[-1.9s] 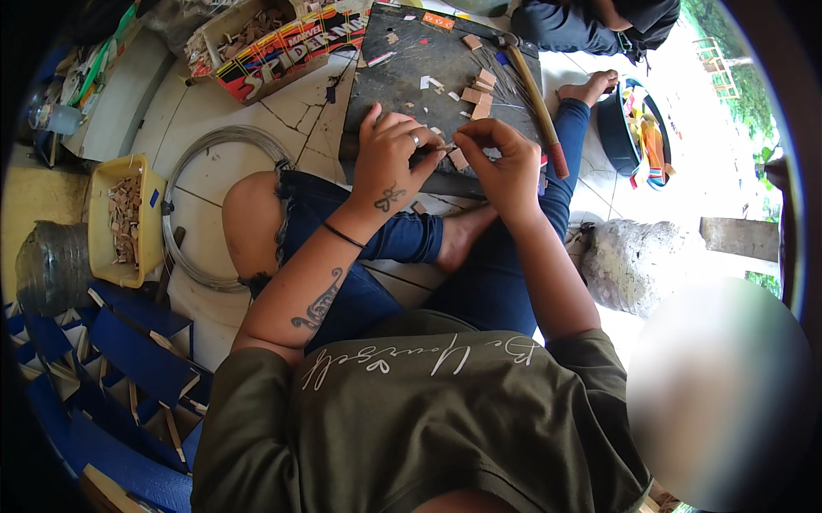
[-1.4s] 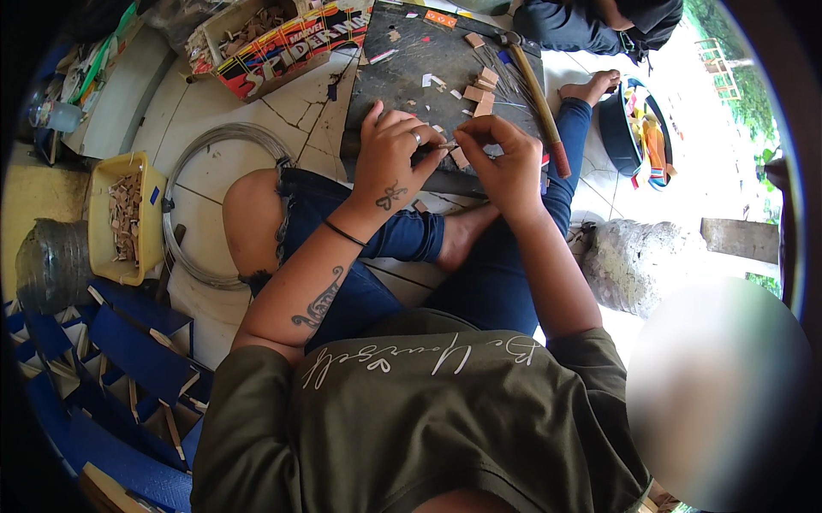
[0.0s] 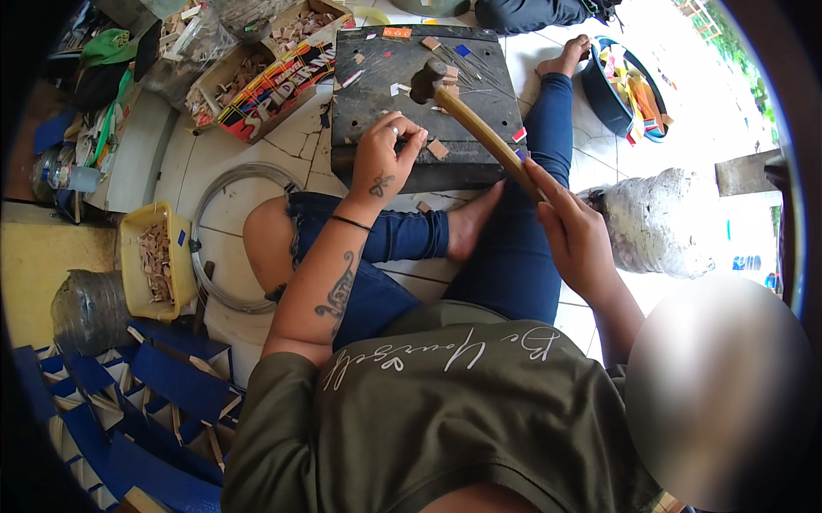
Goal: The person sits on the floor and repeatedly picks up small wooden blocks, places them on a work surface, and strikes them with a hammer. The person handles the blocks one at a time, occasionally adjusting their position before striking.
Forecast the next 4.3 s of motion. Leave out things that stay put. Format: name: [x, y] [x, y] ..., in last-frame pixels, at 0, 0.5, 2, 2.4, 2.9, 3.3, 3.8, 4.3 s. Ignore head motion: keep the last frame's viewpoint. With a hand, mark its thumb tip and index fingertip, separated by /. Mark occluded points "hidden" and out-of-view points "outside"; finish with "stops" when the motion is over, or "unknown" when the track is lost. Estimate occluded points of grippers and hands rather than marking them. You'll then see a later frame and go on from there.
wooden-handled hammer: [482, 132] [479, 135] [505, 88] [505, 88] [505, 88] [505, 88] [505, 96] [490, 134]
thin metal wire pin: hidden hidden hidden hidden [447, 146] [439, 125] hidden hidden
left hand: [425, 132]/[416, 138] [423, 132]/[415, 137] [426, 147]/[443, 174] [434, 149]/[445, 167] [434, 158]/[440, 182] [429, 148]/[432, 142] [424, 136]/[419, 135] [425, 133]/[417, 136]
right hand: [539, 203]/[528, 155] [543, 206]/[528, 157] [442, 142]/[442, 138] [444, 134]/[444, 136] [450, 134]/[448, 149] [442, 118]/[447, 114] [515, 134]/[522, 105] [531, 202]/[523, 161]

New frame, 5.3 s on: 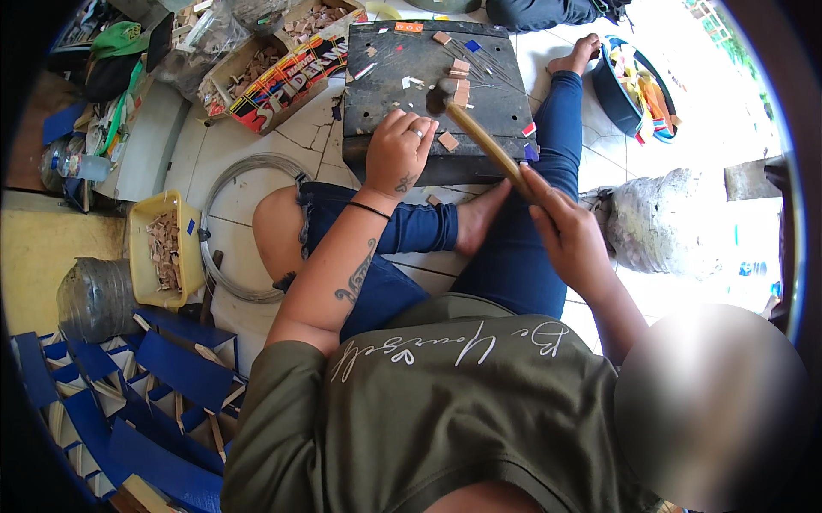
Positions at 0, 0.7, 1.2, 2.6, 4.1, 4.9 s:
wooden-handled hammer: [488, 144] [489, 141] [489, 149] [516, 75] [507, 69] [507, 69]
small wooden block: [449, 84] [449, 84] [449, 84] [449, 84] [425, 141] [432, 137]
thin metal wire pin: hidden hidden hidden hidden [492, 75] [441, 136]
left hand: [436, 126]/[429, 128] [435, 126]/[429, 129] [435, 126]/[430, 128] [152, 257]/[163, 239] [437, 145]/[434, 137] [435, 145]/[432, 136]
right hand: [537, 209]/[529, 161] [539, 211]/[532, 163] [533, 209]/[526, 163] [528, 95]/[538, 66] [484, 88]/[477, 81] [446, 132]/[447, 127]

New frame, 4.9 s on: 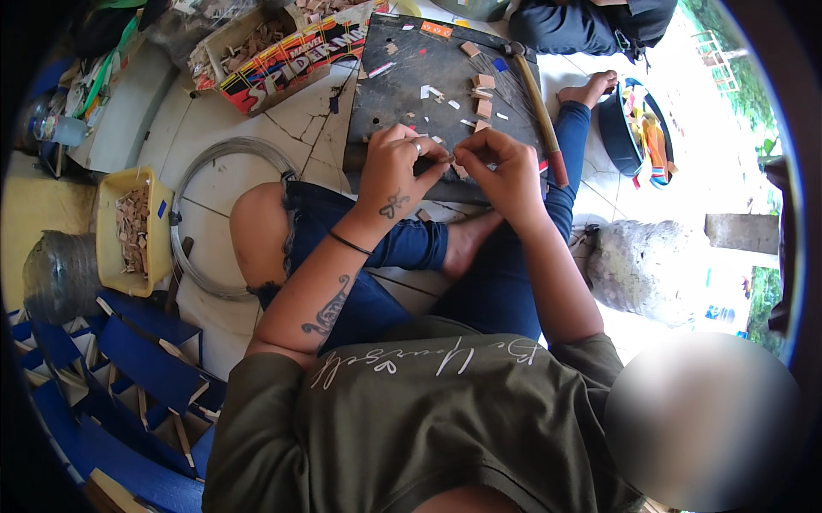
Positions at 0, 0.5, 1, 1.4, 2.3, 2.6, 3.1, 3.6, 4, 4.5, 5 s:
wooden-handled hammer: [538, 109] [538, 109] [537, 103] [552, 120] [513, 186] [513, 193] [539, 167] [513, 151] [510, 150] [503, 146] [499, 141]
left hand: [444, 165]/[442, 155] [448, 163]/[443, 154] [453, 153]/[446, 154] [449, 154]/[446, 155] [449, 155]/[448, 157] [450, 155]/[447, 158] [446, 146]/[441, 146] [437, 117]/[431, 121] stops
right hand: [459, 155]/[461, 149] [455, 152]/[457, 147] [533, 122]/[553, 104] [555, 157]/[554, 131] [543, 258]/[543, 207] [548, 258]/[545, 208] [557, 244]/[560, 198] [534, 213]/[533, 165] [532, 222]/[531, 171] [525, 219]/[520, 170] [522, 215]/[518, 167]

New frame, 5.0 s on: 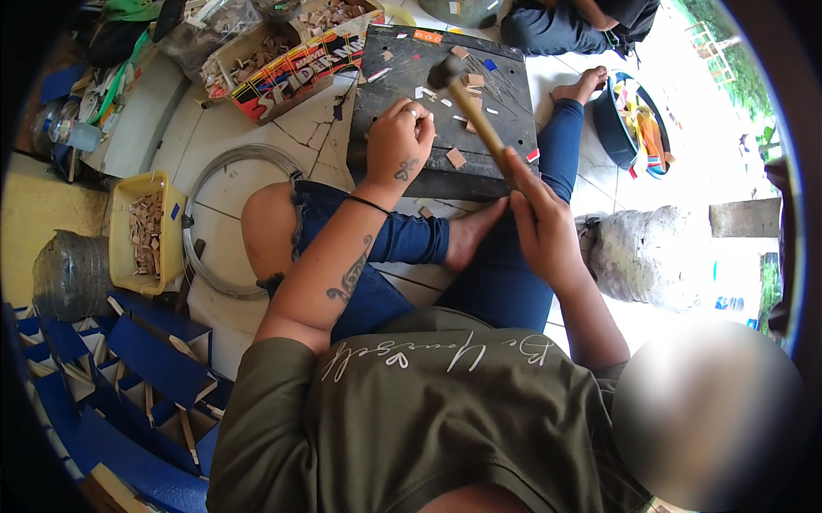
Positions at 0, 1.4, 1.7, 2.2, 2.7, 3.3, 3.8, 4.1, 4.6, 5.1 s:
wooden-handled hammer: [485, 128] hidden [532, 105] [532, 105] [532, 105] [532, 105] [532, 105] [532, 105] [531, 103] [520, 155]
small wooden block: [475, 80] [475, 80] [475, 80] [467, 79] [428, 134] [433, 144] [433, 144] [434, 144] hidden hidden
thin metal wire pin: hidden hidden [513, 70] [518, 95] [484, 117] [443, 144] [441, 142] [440, 139] hidden hidden
left hand: [429, 119]/[423, 123] [218, 112]/[192, 97] [462, 85]/[466, 64] [477, 97]/[474, 84] [444, 137]/[442, 128] [436, 152]/[431, 144] [436, 153]/[431, 144] [439, 150]/[432, 143] [441, 143]/[435, 145] [440, 142]/[435, 146]
right hand: [514, 198]/[506, 152] [490, 87]/[494, 84] [513, 76]/[510, 78] [528, 97]/[523, 95] [491, 120]/[493, 120] [446, 140]/[454, 136] [446, 140]/[453, 136] [444, 140]/[449, 135] [532, 127]/[544, 105] [546, 220]/[542, 193]

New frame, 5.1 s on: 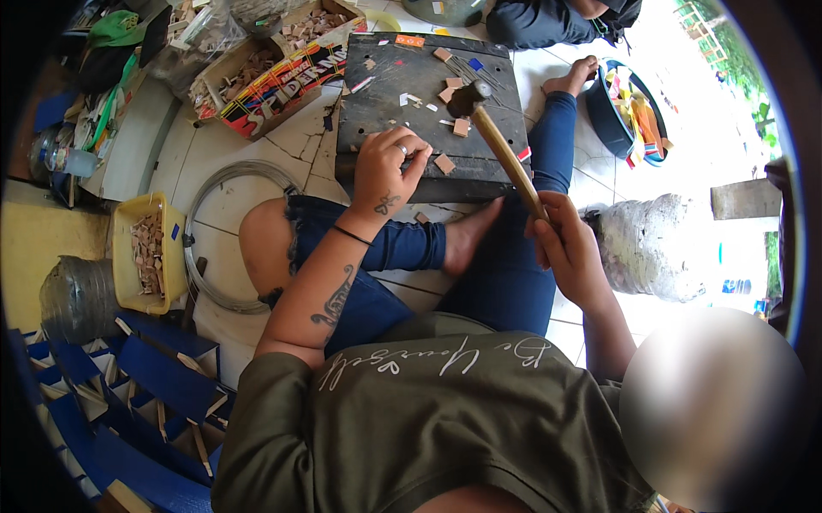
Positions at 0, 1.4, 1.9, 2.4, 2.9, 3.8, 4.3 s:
wooden-handled hammer: [507, 156] [485, 159] [513, 143] [472, 173] [478, 174] [503, 159] [480, 166]
left hand: [428, 149]/[422, 152] [428, 150]/[423, 153] [422, 154]/[424, 144] [407, 165]/[401, 162] [409, 166]/[401, 166] [426, 144]/[424, 140] [429, 143]/[424, 143]
right hand: [539, 221]/[534, 194] [526, 227]/[523, 189] [536, 212]/[531, 182] [504, 237]/[496, 191] [505, 231]/[497, 190] [524, 223]/[521, 180] [519, 227]/[510, 178]

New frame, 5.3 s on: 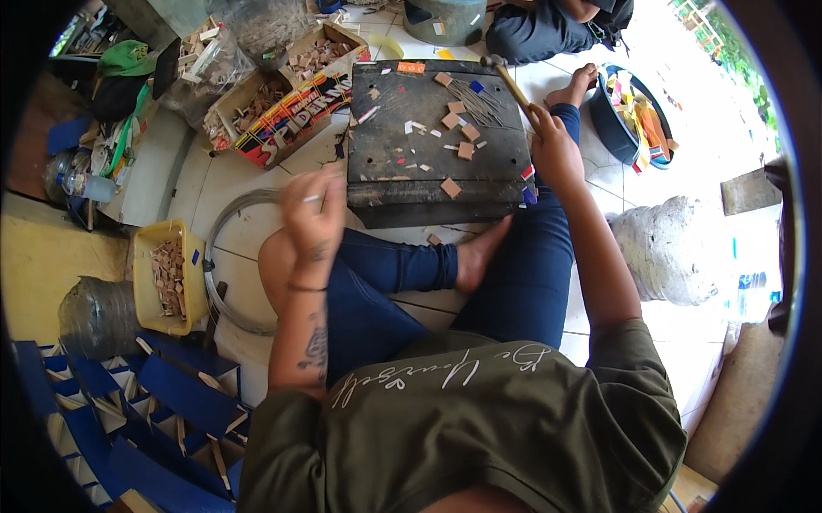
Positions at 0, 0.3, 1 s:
wooden-handled hammer: [523, 103] [509, 113] [521, 133]
left hand: [329, 186]/[326, 175] [157, 266]/[153, 263] [423, 98]/[425, 68]
right hand: [537, 137]/[533, 106] [512, 132]/[514, 110] [485, 103]/[492, 103]

